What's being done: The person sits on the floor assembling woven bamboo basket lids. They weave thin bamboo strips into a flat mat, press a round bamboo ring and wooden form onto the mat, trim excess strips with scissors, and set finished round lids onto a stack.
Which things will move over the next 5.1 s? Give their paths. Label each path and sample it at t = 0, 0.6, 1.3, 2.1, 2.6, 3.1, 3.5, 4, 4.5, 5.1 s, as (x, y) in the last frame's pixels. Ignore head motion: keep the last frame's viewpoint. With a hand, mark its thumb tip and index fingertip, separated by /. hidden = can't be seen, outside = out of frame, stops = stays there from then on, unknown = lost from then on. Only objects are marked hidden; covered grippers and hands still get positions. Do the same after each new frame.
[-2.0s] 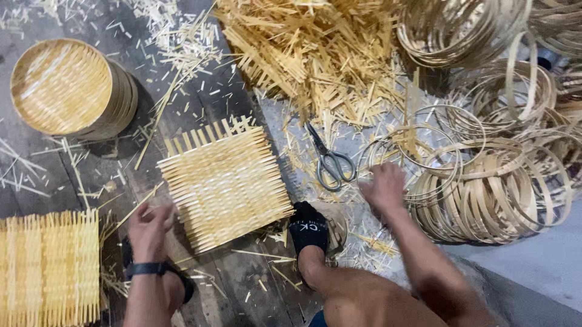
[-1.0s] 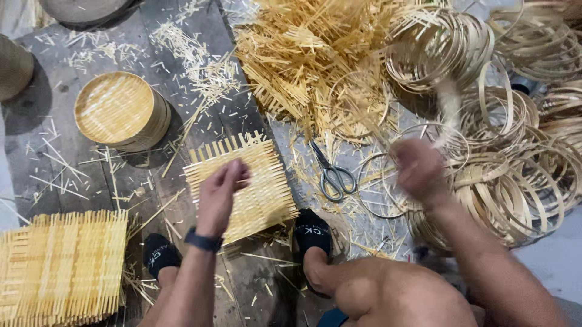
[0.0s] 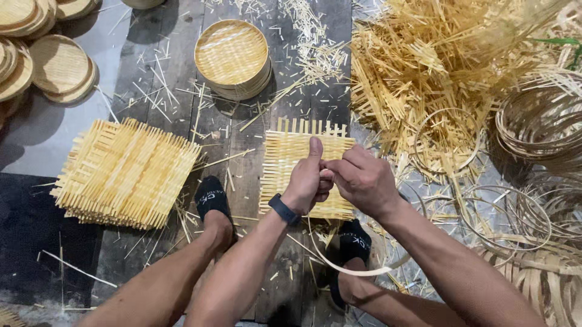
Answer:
woven bamboo mat: (296, 163) (296, 163) (296, 163) (296, 163) (296, 163) (296, 163) (296, 163) (323, 165) (316, 171) (314, 176)
bamboo strip ring: (364, 227) (332, 201) (325, 176) (312, 177) (311, 176) (314, 177) (314, 177) (320, 176) (320, 181) (313, 183)
left hand: (313, 138)/(322, 174) (294, 143)/(293, 161) (273, 140)/(282, 152) (276, 172)/(271, 168) (277, 170)/(271, 166) (280, 172)/(275, 170) (279, 173)/(274, 171) (318, 145)/(317, 138) (314, 143)/(315, 142) (315, 142)/(307, 153)
right hand: (326, 171)/(328, 166) (372, 140)/(378, 161) (384, 139)/(368, 153) (349, 172)/(352, 168) (349, 172)/(352, 168) (350, 172)/(355, 168) (349, 174)/(355, 170) (293, 218)/(298, 185) (308, 186)/(308, 177) (330, 146)/(330, 150)

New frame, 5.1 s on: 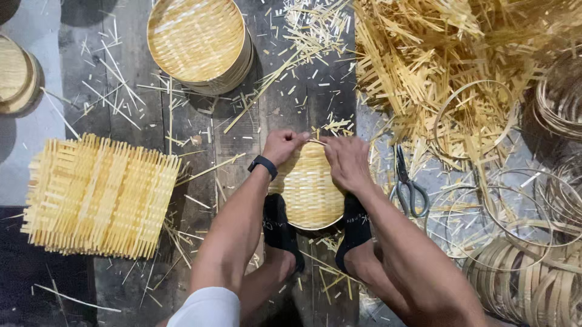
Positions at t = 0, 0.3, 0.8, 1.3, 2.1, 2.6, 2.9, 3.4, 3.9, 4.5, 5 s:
woven bamboo mat: (309, 184) (313, 186) (314, 181) (315, 186) (313, 181) (324, 186) (322, 189) (323, 189) (324, 190) (319, 192) (319, 193)
bamboo strip ring: (309, 184) (313, 186) (313, 179) (312, 181) (311, 180) (321, 185) (319, 188) (319, 188) (320, 189) (315, 191) (315, 192)
metal scissors: (407, 185) (407, 185) (407, 185) (400, 180) (401, 213) (374, 176) (368, 172) (375, 172) (366, 169) stops
round wooden form: hidden hidden hidden (313, 173) (314, 179) (324, 184) (323, 186) (324, 187) (323, 190) (318, 192) (318, 193)
left hand: (309, 135)/(300, 147) (308, 135)/(298, 146) (291, 134)/(287, 144) (294, 201)/(304, 183) (325, 198)/(305, 152) (341, 202)/(320, 159) (335, 206)/(323, 160) (339, 211)/(322, 163) (322, 207)/(322, 164) (318, 210)/(330, 170) (332, 213)/(335, 180)
right hand: (327, 143)/(327, 145) (333, 140)/(333, 156) (454, 167)/(466, 169) (393, 198)/(413, 181) (390, 224)/(405, 222) (387, 188)/(394, 179) (383, 181)/(386, 175) (380, 180)/(391, 169) (370, 180)/(388, 169) (373, 178)/(383, 168) (375, 182)/(388, 169)

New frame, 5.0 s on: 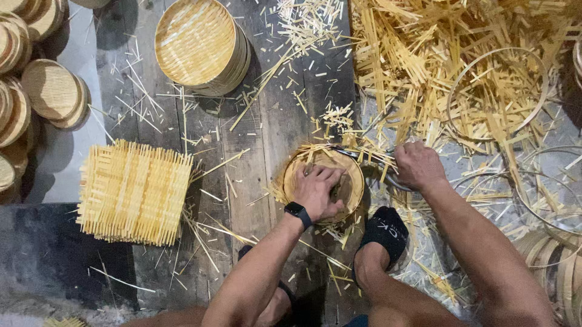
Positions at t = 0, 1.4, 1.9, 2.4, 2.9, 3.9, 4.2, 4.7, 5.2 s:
woven bamboo mat: (322, 183) (323, 181) (323, 179) (321, 180) (320, 180) (330, 189) (331, 190) (328, 185) (334, 174)
bamboo strip ring: (322, 183) (323, 181) (323, 179) (321, 180) (320, 180) (330, 189) (331, 190) (328, 185) (334, 174)
metal scissors: (377, 163) (364, 156) (370, 158) (375, 161) (373, 156) (413, 142) stops
round wooden form: (325, 184) (325, 183) (324, 180) (324, 181) (322, 181) (328, 192) (329, 192) (326, 185) (333, 173)
left hand: (340, 205)/(341, 170) (338, 207)/(336, 161) (348, 192)/(320, 152) (333, 208)/(335, 163) (336, 213)/(342, 173) (335, 151)/(330, 148) (333, 151)/(329, 147) (297, 169)/(291, 167) (314, 202)/(317, 199)
right hand: (389, 171)/(405, 156) (376, 167)/(391, 149) (391, 161)/(393, 149) (395, 164)/(400, 155) (388, 164)/(396, 151) (357, 175)/(362, 179) (361, 175)/(366, 177) (361, 189)/(365, 191) (360, 194)/(359, 200)

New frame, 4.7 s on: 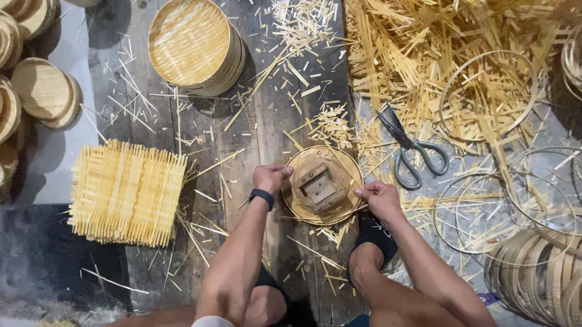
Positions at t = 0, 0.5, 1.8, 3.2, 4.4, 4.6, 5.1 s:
woven bamboo mat: (323, 185) (328, 174) (301, 166) (182, 30) stops
bamboo strip ring: (323, 185) (328, 174) (301, 166) (182, 30) stops
round wooden form: (321, 185) (328, 174) (392, 180) (398, 192) (316, 151) (316, 151) hidden
woven bamboo mat: (128, 193) (128, 193) (128, 193) (128, 193) (94, 178) (129, 132) (305, 157)
left hand: (292, 169)/(286, 168) (308, 202)/(312, 199) (263, 142)/(269, 156) (205, 75)/(210, 73) (129, 185)/(119, 176) (203, 187)/(191, 171) (275, 165)/(255, 154)
right hand: (355, 189)/(359, 191) (354, 194)/(354, 200) (426, 187)/(412, 180) (425, 200)/(415, 188) (398, 163)/(406, 155) (385, 157)/(380, 153) (355, 160)/(358, 156)

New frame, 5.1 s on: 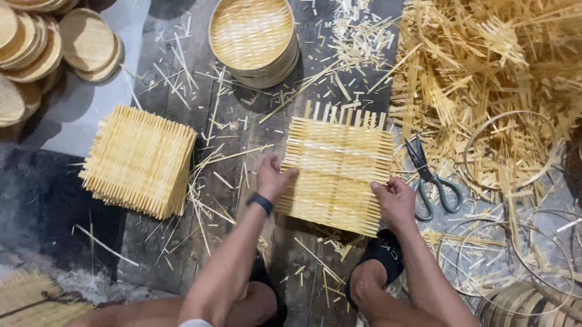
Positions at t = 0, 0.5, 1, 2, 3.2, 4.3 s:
bamboo strip ring: hidden hidden (546, 167) outside (371, 167) (335, 176)
left hand: (296, 172)/(278, 157) (286, 178)/(277, 166) (253, 168)/(239, 156) (462, 240)/(474, 199) (276, 136)/(300, 141) (295, 165)/(291, 158)
right hand: (374, 185)/(376, 183) (398, 182)/(402, 180) (518, 196)/(517, 197) outside (499, 154)/(450, 159) (377, 179)/(380, 172)

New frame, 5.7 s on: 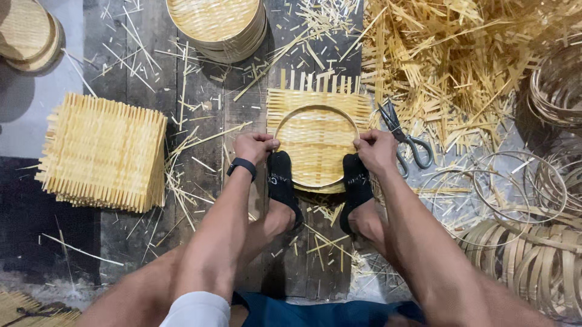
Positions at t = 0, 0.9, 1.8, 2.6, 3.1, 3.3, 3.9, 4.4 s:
woven bamboo mat: (316, 138) (329, 133) (321, 143) (324, 145) (321, 149) (323, 148) (317, 148) (332, 141)
bamboo strip ring: (316, 146) (323, 149) (317, 151) (319, 155) (317, 158) (318, 156) (316, 156) (328, 134)
left hand: (278, 141)/(273, 138) (315, 107)/(315, 102) (314, 103)/(310, 108) (328, 107)/(314, 119) (327, 109)/(314, 119) (324, 102)/(314, 112) (293, 111)/(293, 125) (325, 131)/(312, 119)
right hand: (358, 140)/(360, 138) (291, 185)/(293, 160) (334, 116)/(335, 109) (339, 113)/(338, 127) (344, 119)/(343, 136) (347, 110)/(347, 122) (300, 105)/(310, 120) (465, 143)/(476, 148)

